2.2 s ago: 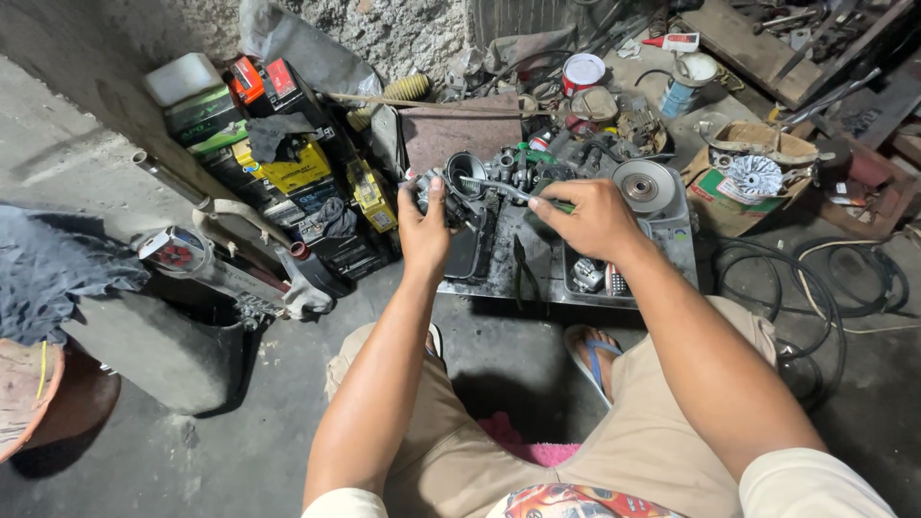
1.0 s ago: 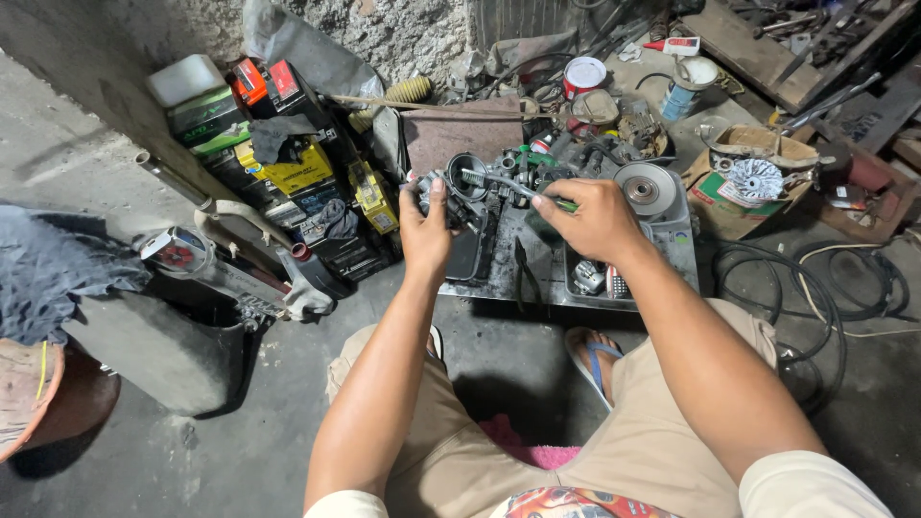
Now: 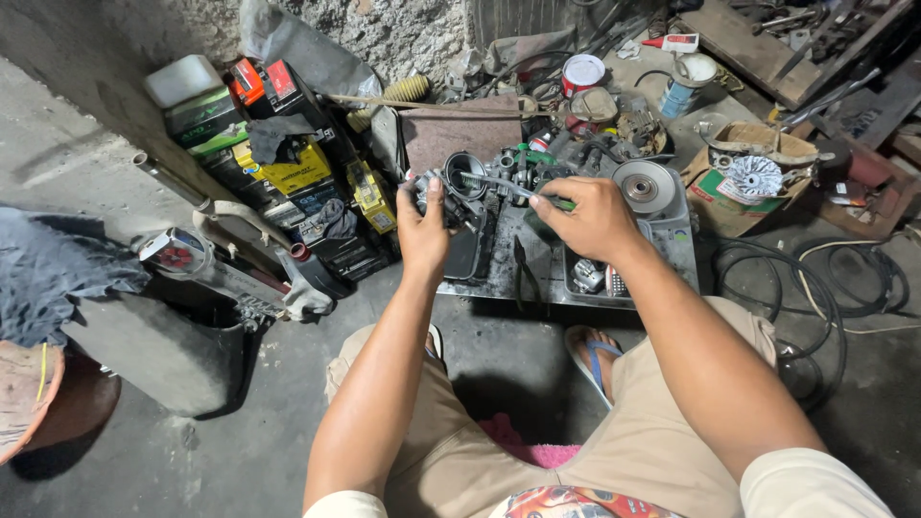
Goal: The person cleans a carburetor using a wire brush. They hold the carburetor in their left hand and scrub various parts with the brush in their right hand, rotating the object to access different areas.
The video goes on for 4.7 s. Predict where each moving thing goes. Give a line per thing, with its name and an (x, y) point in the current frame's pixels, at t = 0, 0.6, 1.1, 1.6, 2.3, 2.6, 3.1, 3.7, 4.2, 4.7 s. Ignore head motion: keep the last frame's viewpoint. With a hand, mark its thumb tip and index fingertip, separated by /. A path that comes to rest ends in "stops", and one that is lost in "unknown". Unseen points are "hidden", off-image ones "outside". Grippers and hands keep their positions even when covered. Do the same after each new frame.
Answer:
green-handled wire brush: (517, 189) (516, 187) (514, 191) (516, 187) (515, 189) (515, 188) (515, 180) (519, 179) (511, 184) (523, 167)
left hand: (433, 178)/(422, 177) (431, 177)/(422, 177) (435, 176)/(421, 177) (435, 175)/(421, 175) (433, 176)/(421, 177) (433, 173)/(420, 172) (425, 175)/(418, 173) (421, 176)/(417, 174) (416, 172)/(415, 174) (409, 172)/(412, 174)
right hand: (542, 204)/(544, 203) (542, 202)/(542, 202) (539, 206)/(541, 204) (540, 204)/(543, 200) (539, 205)/(543, 202) (541, 203)/(542, 201) (539, 197)/(542, 193) (541, 196)/(542, 192) (538, 202)/(536, 190) (547, 188)/(546, 175)

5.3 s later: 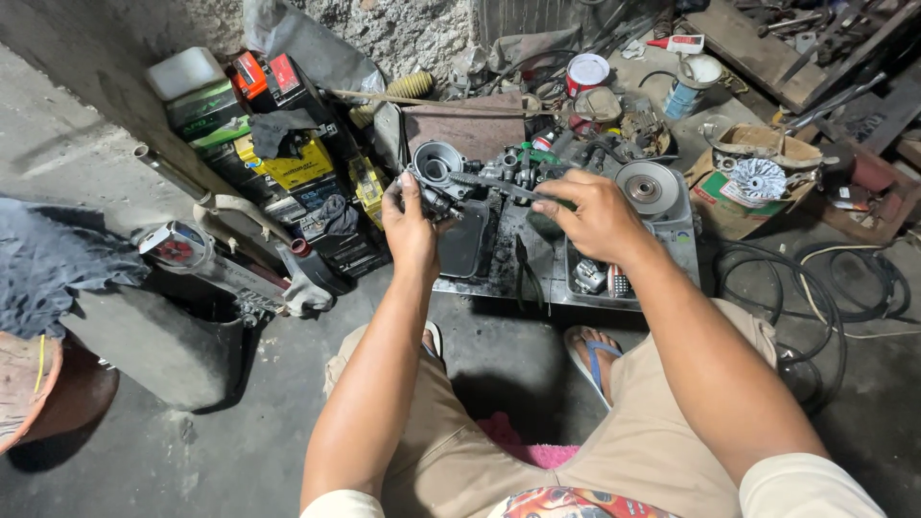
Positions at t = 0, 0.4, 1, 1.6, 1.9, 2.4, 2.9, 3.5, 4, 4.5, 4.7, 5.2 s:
metal carburetor: (435, 181) (449, 187) (455, 186) (455, 186) (454, 185) (451, 185) stops
green-handled wire brush: (512, 189) (508, 190) (510, 184) (518, 173) (518, 169) (521, 170) (521, 174) stops
left hand: (404, 173)/(405, 179) (425, 174)/(418, 177) (432, 173)/(427, 173) (431, 173)/(421, 174) (431, 173)/(420, 174) (425, 174)/(419, 177) (415, 172)/(413, 176) stops

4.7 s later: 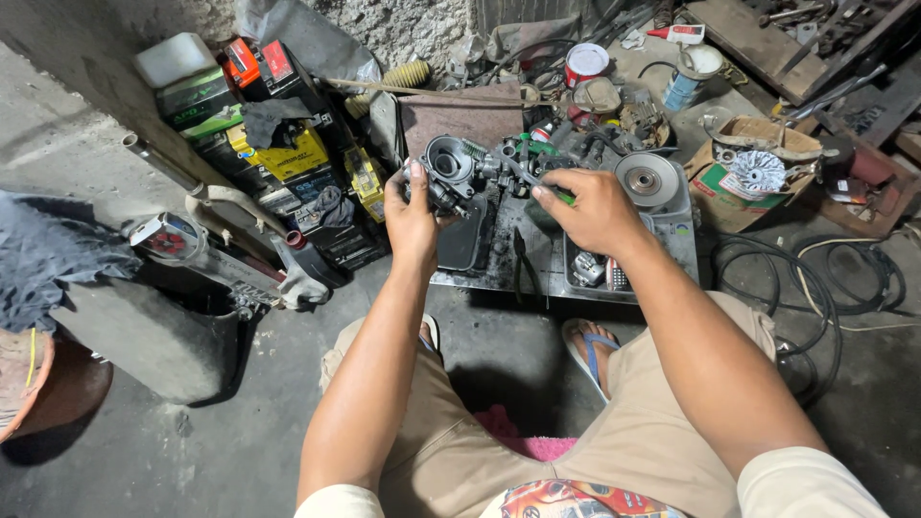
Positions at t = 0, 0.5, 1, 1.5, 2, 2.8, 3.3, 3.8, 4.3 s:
green-handled wire brush: (522, 173) (522, 172) (523, 177) (513, 189) (512, 188) (507, 194) (508, 186) stops
right hand: (545, 196)/(544, 189) (545, 197)/(543, 189) (545, 200)/(544, 193) (538, 210)/(538, 205) (538, 208)/(538, 202) (534, 212)/(533, 201) (535, 207)/(534, 198) stops

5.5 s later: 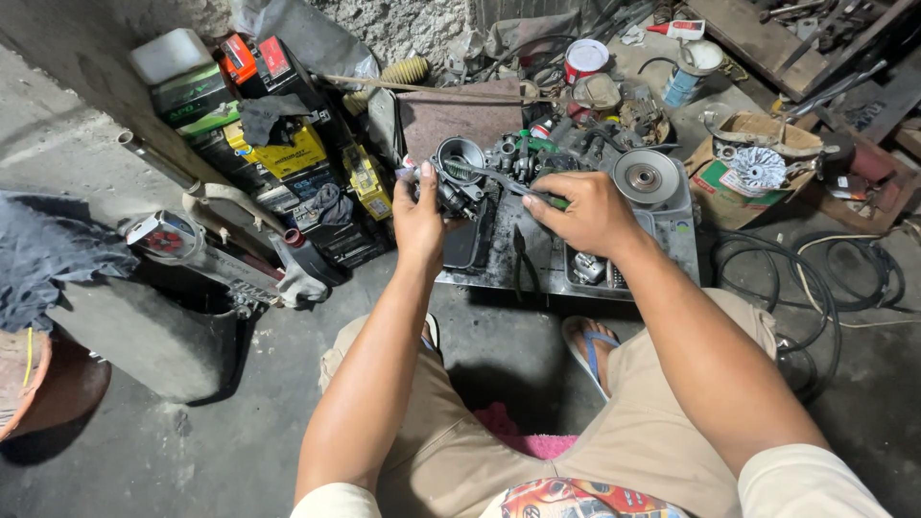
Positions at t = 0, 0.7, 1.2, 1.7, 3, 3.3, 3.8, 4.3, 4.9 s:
metal carburetor: (450, 177) (445, 173) (435, 169) (425, 164) (428, 157) (431, 154) (417, 158) (405, 158) (429, 173)
green-handled wire brush: (508, 183) (513, 174) (517, 171) (513, 174) (509, 159) (507, 156) (499, 160) (496, 167) (509, 177)
left hand: (426, 164)/(419, 169) (413, 161)/(416, 169) (416, 156)/(414, 170) (397, 153)/(403, 170) (411, 146)/(403, 163) (414, 145)/(403, 156) (394, 148)/(393, 162) (379, 151)/(381, 160) (399, 161)/(404, 171)
right hand: (535, 203)/(537, 197) (541, 195)/(540, 189) (540, 192)/(539, 185) (538, 194)/(536, 187) (533, 176)/(532, 176) (532, 173)/(529, 172) (517, 179)/(518, 178) (515, 185)/(518, 181) (530, 195)/(532, 191)

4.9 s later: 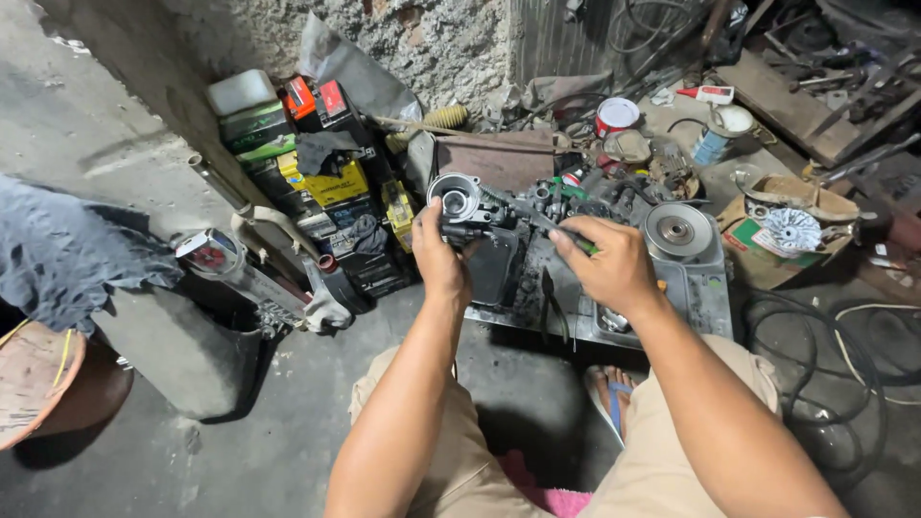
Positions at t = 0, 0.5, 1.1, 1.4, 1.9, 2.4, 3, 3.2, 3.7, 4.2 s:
metal carburetor: (460, 209) (468, 209) (482, 209) (481, 206) (465, 206) (477, 207) (463, 206) (453, 205) stops
left hand: (434, 196)/(437, 206) (453, 197)/(443, 200) (464, 197)/(454, 198) (462, 195)/(453, 195) (440, 193)/(436, 197) (459, 198)/(446, 197) (439, 195)/(434, 198) (428, 194)/(429, 200) stops

